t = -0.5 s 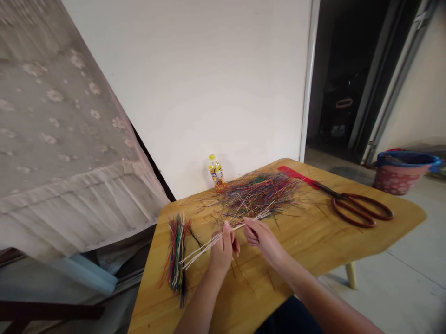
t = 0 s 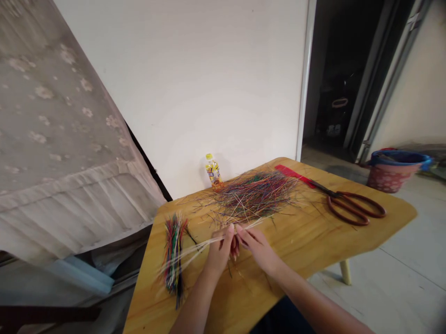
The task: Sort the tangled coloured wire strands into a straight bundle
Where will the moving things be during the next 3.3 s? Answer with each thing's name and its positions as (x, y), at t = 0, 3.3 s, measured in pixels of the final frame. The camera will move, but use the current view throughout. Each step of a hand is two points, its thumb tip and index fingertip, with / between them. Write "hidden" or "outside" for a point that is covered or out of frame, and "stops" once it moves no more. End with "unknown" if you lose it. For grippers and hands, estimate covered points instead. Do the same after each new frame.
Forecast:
large scissors with red-brown handles: (333, 195) (257, 244)
right hand: (238, 226)/(245, 244) (252, 245)/(256, 265)

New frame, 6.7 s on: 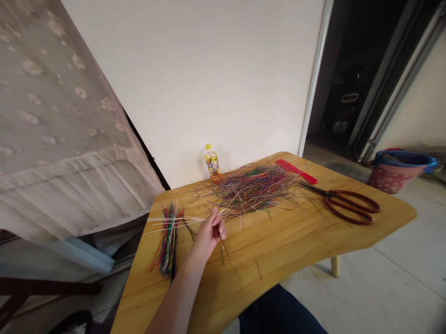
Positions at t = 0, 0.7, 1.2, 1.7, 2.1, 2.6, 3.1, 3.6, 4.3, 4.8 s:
bundle of white wire strands: (199, 219) (203, 221) (235, 242) (251, 241) (254, 240) (250, 241) (237, 214) (230, 209) (199, 211) (198, 211)
left hand: (219, 205)/(214, 226) (223, 209)/(216, 228) (260, 268)/(238, 271) (262, 268)/(238, 282) (258, 241)/(257, 244) (263, 248)/(256, 252) (237, 224)/(241, 224) (231, 218)/(233, 217) (203, 203)/(203, 205) (202, 203)/(201, 205)

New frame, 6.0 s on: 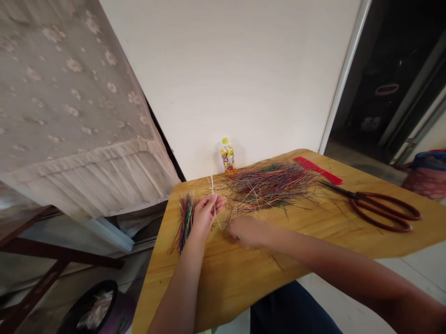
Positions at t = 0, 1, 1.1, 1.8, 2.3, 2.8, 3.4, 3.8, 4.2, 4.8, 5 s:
bundle of white wire strands: (214, 201) (224, 201) (227, 202) (233, 208) (233, 205) (230, 204) (239, 210) (241, 213) (241, 205) stops
left hand: (218, 195)/(217, 197) (230, 201)/(229, 203) (233, 202)/(231, 206) (238, 208)/(236, 212) (239, 206)/(238, 209) (236, 203)/(235, 206) (243, 214)/(241, 218) (246, 221)/(244, 225) (237, 214)/(241, 218) (236, 211)/(239, 206) (234, 212)/(240, 208)
right hand: (242, 238)/(237, 240) (241, 199)/(238, 200) (239, 200)/(237, 202) (238, 207)/(239, 205) (238, 204)/(246, 205) (236, 210)/(237, 212) (241, 210)/(245, 215) (241, 217)/(242, 222) (241, 204)/(245, 211) stops

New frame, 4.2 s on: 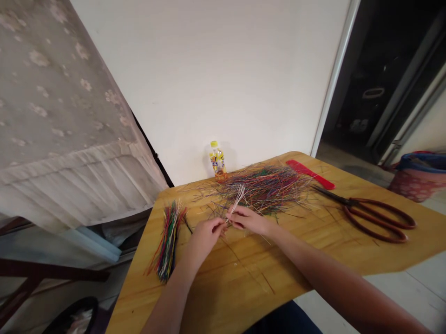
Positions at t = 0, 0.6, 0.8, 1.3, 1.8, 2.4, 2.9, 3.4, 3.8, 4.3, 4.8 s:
bundle of white wire strands: (229, 215) (230, 212) (230, 213) (230, 219) (233, 219) (228, 219) (228, 219) (223, 225) (229, 214) (228, 216) (227, 218)
left hand: (225, 225)/(229, 230) (224, 222)/(227, 216) (222, 223)/(229, 219) (230, 227)/(234, 230) (235, 234)/(234, 236) (229, 224)/(227, 233) (226, 216)/(229, 229) (227, 211)/(223, 232) (226, 222)/(225, 215) (224, 223)/(229, 218) (226, 226)/(231, 229)
right hand: (228, 215)/(233, 222) (225, 214)/(235, 222) (226, 213)/(233, 224) (228, 220)/(234, 232) (230, 223)/(238, 235) (225, 221)/(234, 225) (226, 217)/(231, 229) (225, 224)/(226, 232) (227, 212)/(232, 224) (228, 215)/(231, 226) (227, 220)/(230, 231)

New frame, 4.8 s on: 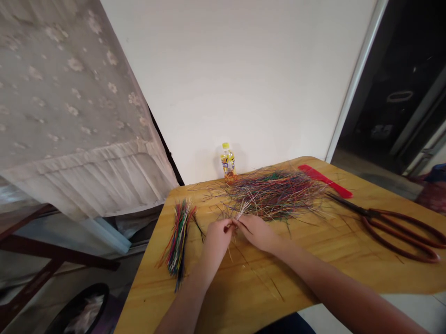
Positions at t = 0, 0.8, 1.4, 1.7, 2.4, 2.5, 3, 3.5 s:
left hand: (234, 227)/(240, 230) (239, 228)/(236, 234) (233, 214)/(233, 228) (232, 212)/(229, 227) (233, 221)/(238, 222) (235, 223)/(238, 224) (238, 230)/(237, 230) (235, 219)/(234, 225)

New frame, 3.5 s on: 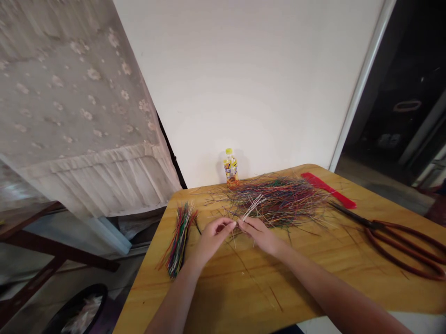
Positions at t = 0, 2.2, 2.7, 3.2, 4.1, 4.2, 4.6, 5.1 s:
bundle of white wire strands: (242, 220) (245, 212) (244, 213) (249, 205) (242, 217) (240, 217) (238, 219) (234, 218)
right hand: (238, 221)/(246, 234) (243, 212)/(248, 224) (241, 213)/(247, 225) (241, 213)/(248, 224) (238, 218)/(245, 227) (236, 220)/(243, 228) (235, 224)/(240, 229) (237, 225)/(236, 226)

